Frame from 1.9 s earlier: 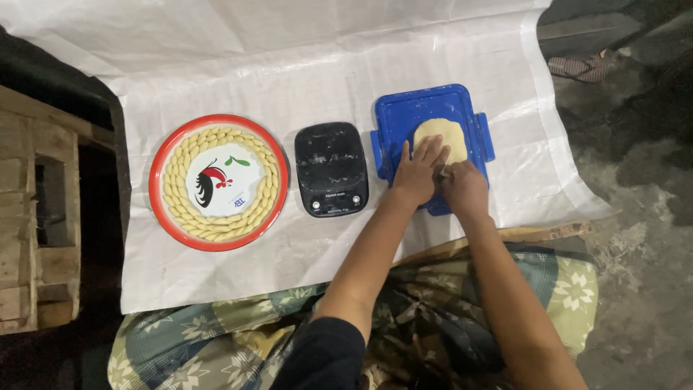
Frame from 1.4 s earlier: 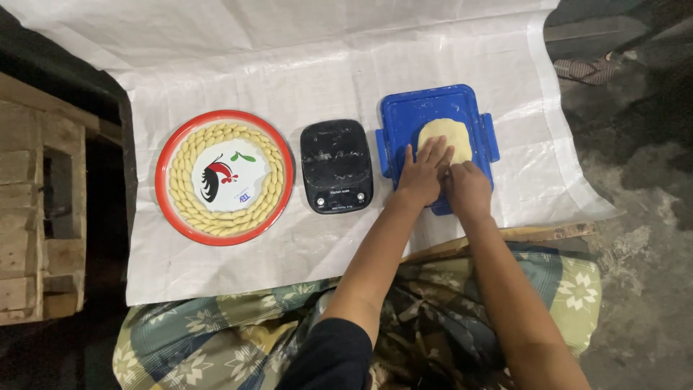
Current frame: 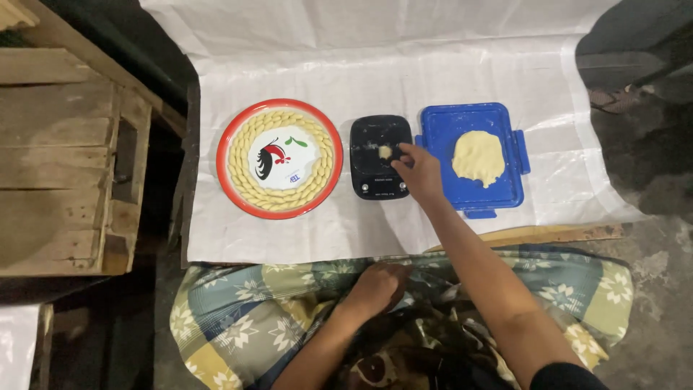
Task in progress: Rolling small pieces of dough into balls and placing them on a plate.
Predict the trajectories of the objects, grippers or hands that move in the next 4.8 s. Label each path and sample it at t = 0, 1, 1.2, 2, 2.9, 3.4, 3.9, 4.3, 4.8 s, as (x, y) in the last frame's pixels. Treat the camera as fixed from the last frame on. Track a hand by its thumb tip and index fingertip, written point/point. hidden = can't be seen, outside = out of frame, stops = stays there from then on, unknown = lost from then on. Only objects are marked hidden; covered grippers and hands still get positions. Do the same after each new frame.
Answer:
left hand: (394, 284)/(415, 265) (404, 289)/(410, 268) (404, 289)/(411, 268) (405, 292)/(405, 281) (431, 252)/(448, 252) (428, 260)/(447, 257) (409, 268)/(432, 263) (397, 268)/(425, 262) (383, 267)/(416, 259)
right hand: (397, 162)/(403, 147) (487, 183)/(491, 187) (497, 182)/(494, 185) (381, 150)/(391, 145) (432, 318)/(420, 256) (475, 335)/(448, 247) (470, 300)/(465, 236) (485, 333)/(463, 251) (485, 335)/(454, 253)

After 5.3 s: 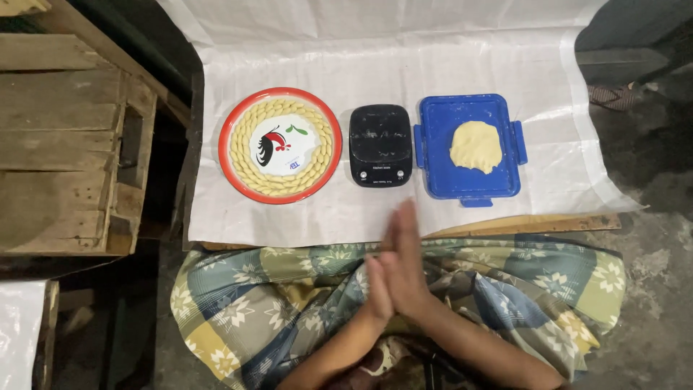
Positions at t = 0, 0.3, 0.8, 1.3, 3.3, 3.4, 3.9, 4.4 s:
small dough piece: hidden (375, 238) (296, 127) hidden hidden hidden hidden hidden
left hand: (358, 240)/(397, 232) (344, 222)/(367, 215) (310, 134)/(297, 120) (308, 130)/(305, 129) (321, 347)/(278, 348) (379, 301)/(368, 284) (383, 272)/(388, 259) (383, 263)/(387, 253)
right hand: (386, 246)/(408, 203) (399, 209)/(418, 173) (412, 195)/(427, 173) (414, 196)/(427, 175) (419, 193)/(431, 177) (419, 194)/(431, 179) (444, 187)/(454, 177) (476, 172)/(493, 169)

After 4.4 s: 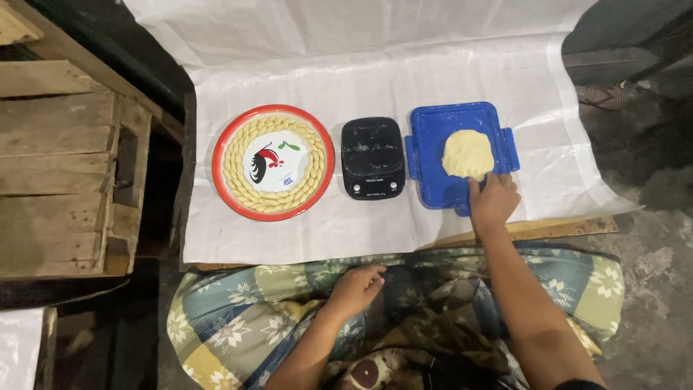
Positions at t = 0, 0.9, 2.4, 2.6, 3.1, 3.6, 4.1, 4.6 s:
left hand: (380, 279)/(384, 269) (465, 180)/(484, 159) (379, 282)/(401, 268) (380, 274)/(392, 257) (388, 272)/(398, 261) stops
right hand: (470, 182)/(487, 178) (475, 173)/(481, 171) (387, 143)/(387, 154) (380, 151)/(387, 151) (467, 182)/(481, 171) (472, 176)/(476, 174) (474, 176)/(479, 179) (483, 173)/(483, 176)

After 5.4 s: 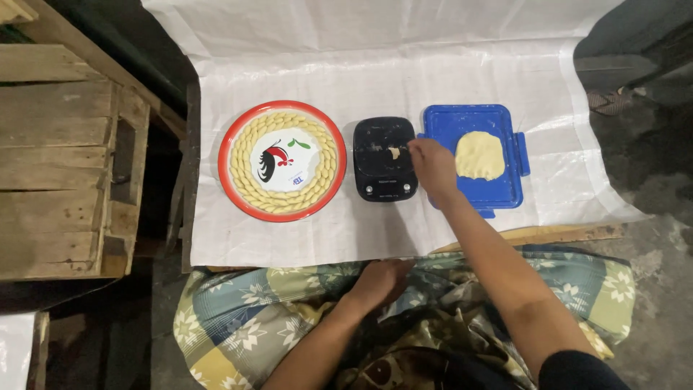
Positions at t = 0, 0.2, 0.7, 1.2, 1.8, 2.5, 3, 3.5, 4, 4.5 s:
left hand: (405, 279)/(413, 267) (404, 283)/(410, 272) (406, 279)/(413, 265) (406, 279)/(413, 265) (404, 278)/(412, 266) (406, 281)/(413, 271) (400, 278)/(414, 265) (371, 237)/(405, 226) (446, 318)/(449, 267) (406, 328)/(406, 241)
right hand: (412, 148)/(411, 144) (452, 160)/(454, 158) (480, 178)/(488, 171) (485, 176)/(490, 176) (486, 175)/(490, 174) (463, 166)/(464, 164) (394, 148)/(401, 138) (384, 311)/(374, 264) (480, 263)/(481, 225) (463, 321)/(461, 270)

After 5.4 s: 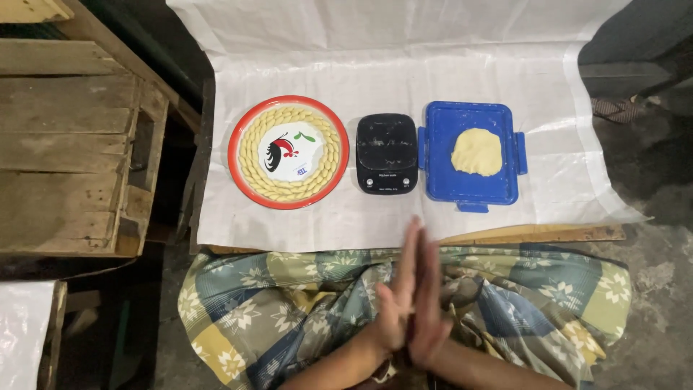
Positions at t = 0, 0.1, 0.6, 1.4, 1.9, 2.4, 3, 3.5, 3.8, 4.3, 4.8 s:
small dough piece: hidden hidden hidden hidden (373, 257) (300, 149) hidden hidden hidden hidden hidden
left hand: (378, 289)/(413, 227) (418, 308)/(434, 225) (402, 329)/(424, 240) (399, 297)/(411, 231) (357, 244)/(374, 241) (315, 144)/(307, 139) (322, 131)/(322, 134) (323, 135)/(322, 132) (321, 144)/(324, 137) (396, 208)/(396, 210) (457, 239)/(455, 208)
right hand: (448, 299)/(441, 238) (459, 293)/(448, 231) (459, 330)/(437, 247) (454, 259)/(440, 216) (406, 217)/(426, 191) (398, 212)/(399, 199) (400, 210)/(401, 199) (400, 209)/(403, 199) (400, 208)/(403, 199) (412, 205)/(412, 199) (500, 193)/(510, 188)

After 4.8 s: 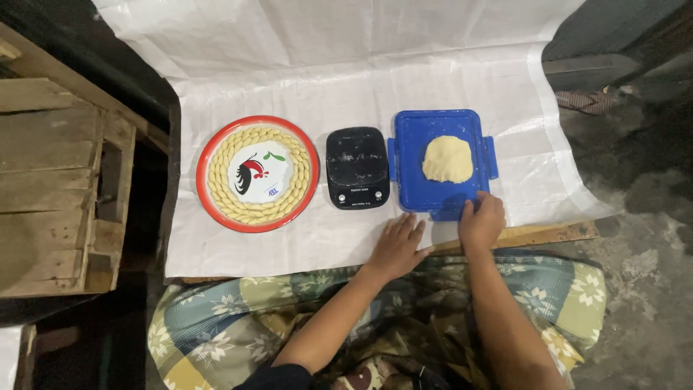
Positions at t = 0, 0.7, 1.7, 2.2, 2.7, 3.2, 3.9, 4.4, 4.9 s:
small dough piece: hidden hidden hidden (443, 186) (444, 198) (355, 185) (348, 167) stops
left hand: (428, 252)/(424, 222) (431, 209)/(438, 185) (430, 193)/(445, 153) (431, 188)/(444, 155) (413, 297)/(420, 274) (362, 255)/(362, 242) stops
right hand: (470, 201)/(479, 195) (448, 182)/(453, 171) (450, 172)/(448, 169) (447, 188)/(446, 185) (444, 196)/(444, 190) (359, 187)/(365, 181) (418, 201)/(423, 193) (432, 189)/(440, 179) (430, 177)/(434, 170)

